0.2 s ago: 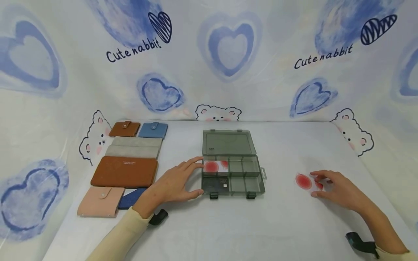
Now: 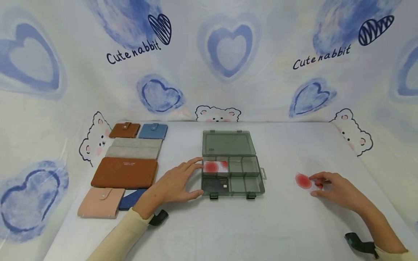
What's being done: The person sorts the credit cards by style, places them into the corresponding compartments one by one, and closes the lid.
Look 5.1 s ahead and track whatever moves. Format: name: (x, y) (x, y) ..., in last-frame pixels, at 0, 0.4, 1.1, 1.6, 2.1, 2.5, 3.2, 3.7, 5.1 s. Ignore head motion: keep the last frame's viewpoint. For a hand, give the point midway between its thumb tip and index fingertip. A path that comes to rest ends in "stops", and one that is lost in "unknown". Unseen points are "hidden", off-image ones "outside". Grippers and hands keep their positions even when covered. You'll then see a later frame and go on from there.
red and white credit card: (308, 183) (310, 182) (297, 172) (250, 163) (225, 166) (219, 167) stops
left hand: (202, 180) (202, 180) (203, 180) (203, 180) (204, 180) (204, 180) (204, 180) (200, 152) (203, 123)
right hand: (311, 188) (313, 188) (305, 171) (256, 160) (228, 163) (225, 167) (218, 172) (244, 139) (266, 131)

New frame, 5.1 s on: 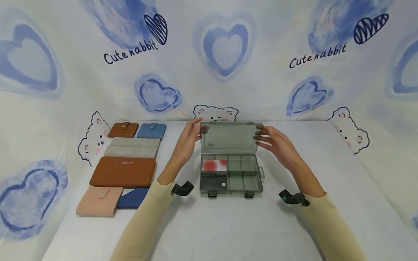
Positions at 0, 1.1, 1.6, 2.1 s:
translucent green compartment box with lid: (231, 159) (229, 171) stops
left hand: (200, 122) (212, 187) (216, 189) (218, 188)
right hand: (262, 129) (248, 187) stops

